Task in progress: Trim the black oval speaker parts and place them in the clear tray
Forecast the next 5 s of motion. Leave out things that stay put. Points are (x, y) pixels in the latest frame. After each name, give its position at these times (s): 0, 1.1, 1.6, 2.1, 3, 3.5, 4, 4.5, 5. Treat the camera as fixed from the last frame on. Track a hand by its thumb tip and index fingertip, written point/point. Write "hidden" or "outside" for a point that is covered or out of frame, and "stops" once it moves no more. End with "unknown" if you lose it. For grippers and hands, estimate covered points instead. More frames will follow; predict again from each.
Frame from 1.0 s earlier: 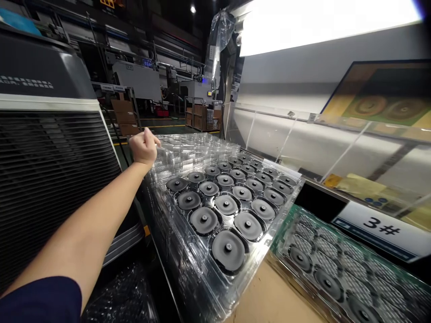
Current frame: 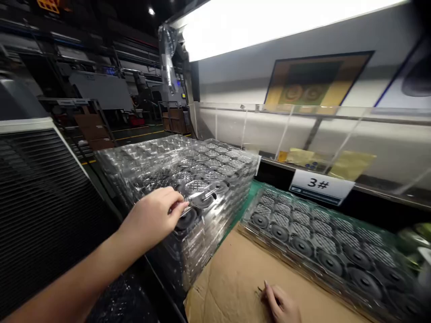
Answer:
empty clear plastic tray: (202, 170) (192, 171) (192, 171) (192, 171) hidden hidden hidden hidden hidden

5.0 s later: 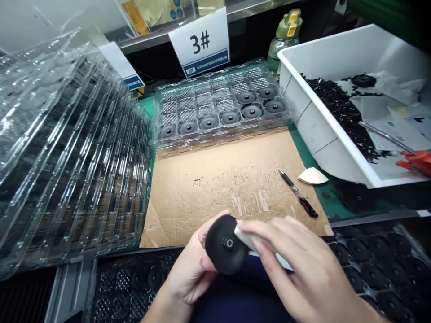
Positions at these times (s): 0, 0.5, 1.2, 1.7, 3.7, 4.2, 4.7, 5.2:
black oval speaker part: (228, 244) (227, 268) (215, 226) (203, 237) (224, 264) (209, 229) (204, 210) (209, 239)
white wedge sponge: (245, 237) (198, 237) (237, 208) (198, 259) (211, 233) (243, 208) (179, 223) (229, 198)
left hand: (209, 266)/(227, 215) (220, 262)/(243, 228) (197, 229)/(208, 206) (199, 236)/(205, 207) (225, 234)/(239, 214) (188, 238)/(205, 203) (196, 230)/(199, 205) (190, 241)/(209, 206)
right hand: (255, 250)/(232, 235) (222, 247)/(202, 247) (232, 214)/(222, 200) (200, 247)/(181, 241) (234, 238)/(203, 246) (242, 208)/(233, 201) (196, 234)/(179, 223) (238, 198)/(221, 194)

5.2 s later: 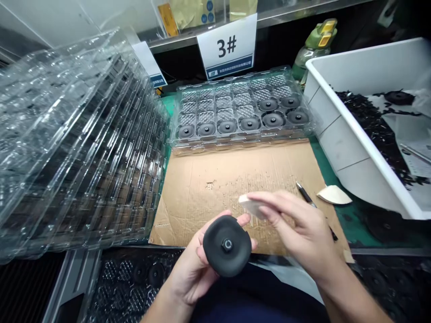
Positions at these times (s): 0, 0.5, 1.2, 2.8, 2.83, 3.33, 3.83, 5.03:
black oval speaker part: (227, 246) (236, 241) (235, 228) (236, 253) (233, 254) (221, 247) hidden (234, 238)
white wedge sponge: (252, 206) (278, 225) (244, 257) hidden hidden (250, 213) (198, 232) (255, 248)
left hand: (215, 248)/(231, 212) (219, 242)/(240, 212) (229, 244)/(227, 203) (233, 237)/(256, 246) (230, 238)/(253, 240) (221, 242)/(236, 221) unknown
right hand: (263, 208)/(245, 202) (280, 226)/(268, 211) (262, 266)/(242, 249) (240, 218)/(221, 230) (245, 213)/(226, 220) (252, 217)/(239, 209) (228, 225)/(205, 229) (257, 245)/(237, 237)

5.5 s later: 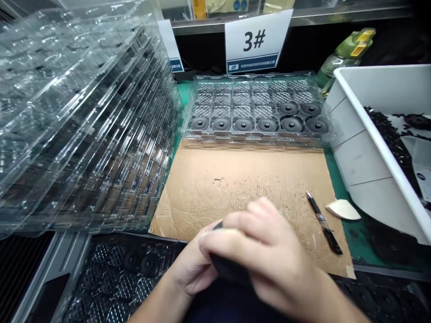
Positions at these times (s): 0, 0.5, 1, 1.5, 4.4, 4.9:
black oval speaker part: (228, 238) (208, 237) (211, 235) (242, 227) (259, 105) (259, 105)
black oval speaker part: hidden hidden hidden hidden outside (264, 183)
white wedge sponge: (246, 222) (234, 206) stops
right hand: (242, 233)/(213, 239) (238, 206)/(231, 199) (244, 221)/(232, 220) (271, 237)/(263, 216) outside (261, 185)/(256, 167)

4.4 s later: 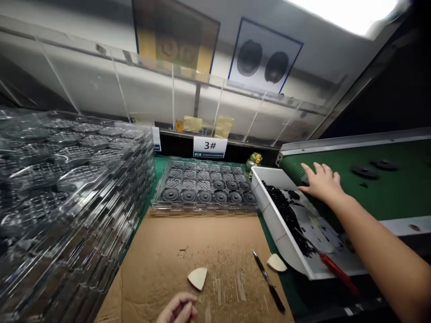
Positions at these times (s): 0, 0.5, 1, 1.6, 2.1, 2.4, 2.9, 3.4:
black oval speaker part: (306, 179) (225, 249) (217, 244) stops
right hand: (298, 186)/(302, 169) (223, 253)/(218, 235) (256, 213)/(262, 209) (253, 213)/(257, 210) (251, 216)/(256, 212) (240, 244)/(249, 234) (241, 244)/(246, 233) (243, 253)/(244, 244)

